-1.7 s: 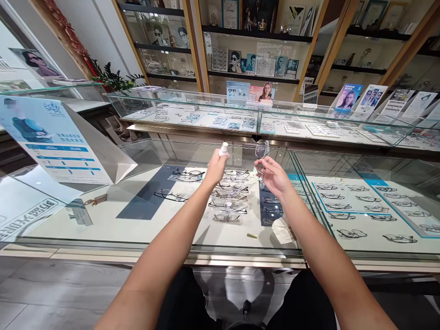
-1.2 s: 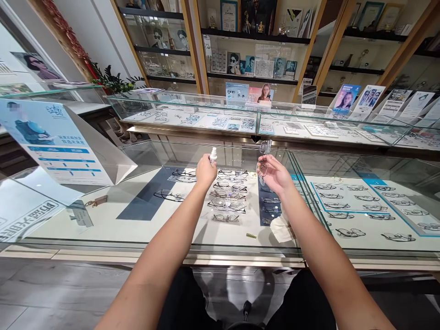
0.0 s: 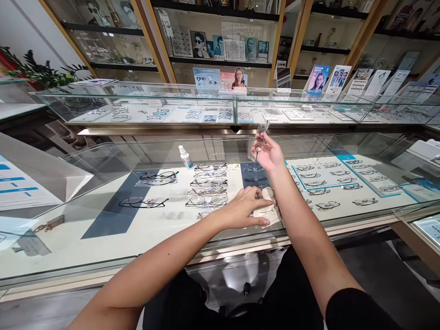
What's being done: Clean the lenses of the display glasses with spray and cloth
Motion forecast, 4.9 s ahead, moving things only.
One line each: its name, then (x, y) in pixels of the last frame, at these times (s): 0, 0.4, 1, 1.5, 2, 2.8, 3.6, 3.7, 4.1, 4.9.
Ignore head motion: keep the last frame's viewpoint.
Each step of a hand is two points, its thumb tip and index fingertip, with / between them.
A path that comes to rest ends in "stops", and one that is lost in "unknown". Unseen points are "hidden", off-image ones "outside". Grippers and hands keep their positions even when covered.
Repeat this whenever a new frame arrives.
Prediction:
thin dark-framed eyeglasses: (260, 138) (259, 139) (259, 138) (259, 139) (258, 138) (258, 138) (259, 139) (259, 139) (256, 139) (246, 139)
cream cleaning cloth: (267, 211) (265, 210) (262, 214) (256, 211) (255, 214) (250, 211) (245, 188) (242, 180) (225, 168) (222, 159)
left hand: (270, 225)/(274, 206) (265, 203)/(258, 203) (248, 203)/(267, 193) (251, 195)/(250, 180) (251, 204)/(253, 200) (255, 187)/(249, 188) (233, 165)/(238, 167) (231, 164)/(235, 162) (221, 154)/(220, 159) (207, 146)/(207, 151)
right hand: (261, 133)/(262, 135) (260, 132)/(262, 135) (259, 132)/(261, 135) (259, 132)/(261, 135) (258, 133)/(260, 134) (258, 133)/(260, 135) (258, 133)/(260, 135) (258, 133)/(261, 136) (256, 134)/(259, 136) (247, 140)/(251, 142)

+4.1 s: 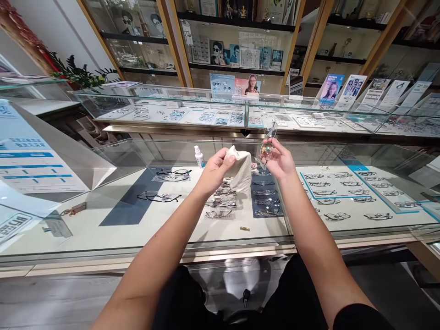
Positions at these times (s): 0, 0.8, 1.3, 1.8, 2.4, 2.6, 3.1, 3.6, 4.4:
thin dark-framed eyeglasses: (269, 143) (259, 143) (257, 144) (252, 147) (255, 148) (255, 147) (250, 148) stops
cream cleaning cloth: (239, 169) (236, 160) (234, 163) (230, 168) (237, 168) (243, 171) (241, 181) (243, 178) (242, 174)
left hand: (236, 155)/(234, 160) (224, 147)/(222, 152) (224, 144)/(217, 150) (226, 145)/(222, 151) (242, 158)/(233, 161) (247, 163)/(245, 167) (251, 165)/(243, 163) (248, 164)/(248, 171) (248, 162)/(246, 164)
right hand: (269, 138)/(272, 141) (261, 144)/(264, 146) (258, 146)/(262, 147) (253, 149)/(255, 150) (249, 149)/(253, 152) stops

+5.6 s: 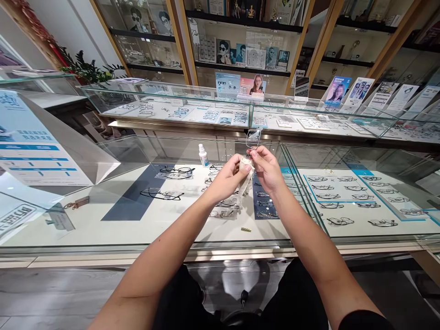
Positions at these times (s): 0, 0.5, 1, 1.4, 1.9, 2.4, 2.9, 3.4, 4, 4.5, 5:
thin dark-framed eyeglasses: (252, 148) (252, 147) (252, 147) (250, 148) (247, 149) (247, 148) (250, 148) (240, 158) stops
cream cleaning cloth: (245, 176) (243, 179) (245, 182) (244, 177) (243, 179) (243, 176) (241, 182) (231, 164) stops
left hand: (254, 165)/(246, 169) (258, 172)/(254, 168) (257, 171)/(248, 168) (252, 164)/(248, 162) (257, 167)/(252, 168) (257, 168)/(251, 166) (243, 154)/(248, 163) (220, 137)/(228, 147) (235, 150)/(231, 150) (244, 158)/(238, 159) (233, 151)/(232, 154)
right hand: (252, 152)/(255, 155) (252, 152)/(255, 155) (252, 152)/(255, 155) (249, 154)/(252, 156) (247, 156)/(250, 157) (246, 155)/(250, 159) (248, 154)/(250, 156) (243, 162)/(246, 167) (243, 161)/(245, 165) (237, 167)/(242, 170) (241, 160)/(245, 167)

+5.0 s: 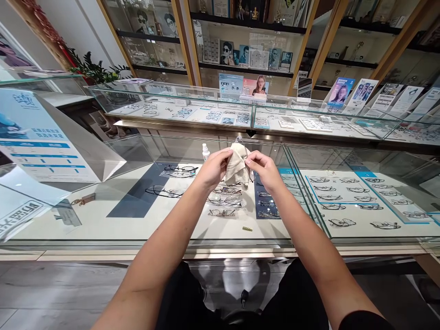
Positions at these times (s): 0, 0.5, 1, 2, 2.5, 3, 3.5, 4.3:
thin dark-framed eyeglasses: (245, 159) (245, 160) (244, 160) (240, 162) (240, 158) (238, 155) (251, 147) (281, 138)
cream cleaning cloth: (237, 164) (236, 168) (237, 167) (235, 168) (235, 168) (235, 174) (239, 172) (262, 211)
left hand: (236, 150)/(235, 153) (245, 158)/(243, 157) (246, 158)/(238, 155) (245, 155)/(237, 153) (238, 148)/(238, 151) (243, 154)/(239, 153) (235, 143)/(239, 150) (256, 175)/(258, 179)
right hand: (244, 159)/(248, 166) (241, 164)/(245, 167) (240, 162)/(245, 168) (235, 168)/(241, 173) (237, 165)/(242, 171) (236, 168)/(241, 174) (254, 153)/(255, 156) (278, 140)/(278, 143)

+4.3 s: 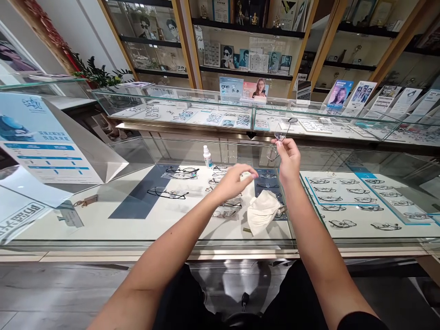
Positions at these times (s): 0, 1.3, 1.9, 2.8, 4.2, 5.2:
thin dark-framed eyeglasses: (280, 139) (250, 149) (241, 86) (241, 89) (249, 98) (248, 102)
left hand: (256, 176)/(257, 179) (243, 157)/(231, 140) (235, 89)/(204, 53) (238, 96)/(206, 67) (246, 100)/(218, 81) (246, 101)/(219, 83)
right hand: (277, 142)/(277, 145) (276, 151)/(269, 148) (265, 97)/(262, 84) (288, 94)/(278, 81) (292, 88)/(286, 97) (288, 89)/(283, 100)

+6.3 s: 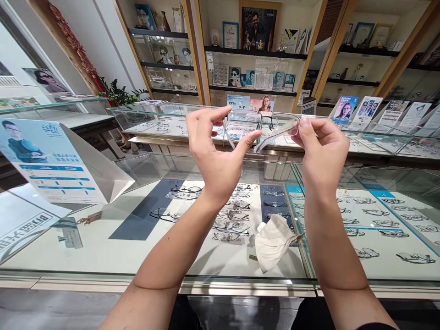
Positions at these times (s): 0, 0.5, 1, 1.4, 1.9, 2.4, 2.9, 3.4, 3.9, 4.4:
thin dark-framed eyeglasses: (262, 127) (263, 119) (260, 118) (261, 120) (262, 118) (263, 120) (264, 138) (263, 139) (264, 124) (260, 117)
left hand: (263, 131)/(232, 109) (258, 132)/(230, 103) (251, 134)/(217, 96) (253, 132)/(222, 97) (254, 132)/(223, 98) (256, 134)/(227, 95) (270, 158)/(259, 115) (268, 157)/(262, 118) (259, 130)/(255, 136) (275, 134)/(265, 147)
right hand: (303, 117)/(298, 126) (311, 122)/(302, 117) (310, 126)/(305, 118) (309, 126)/(308, 114) (304, 121)/(303, 116) (305, 122)/(299, 113) (274, 143)/(274, 148) (271, 150)/(274, 151) (274, 136)/(275, 142) (266, 140)/(262, 144)

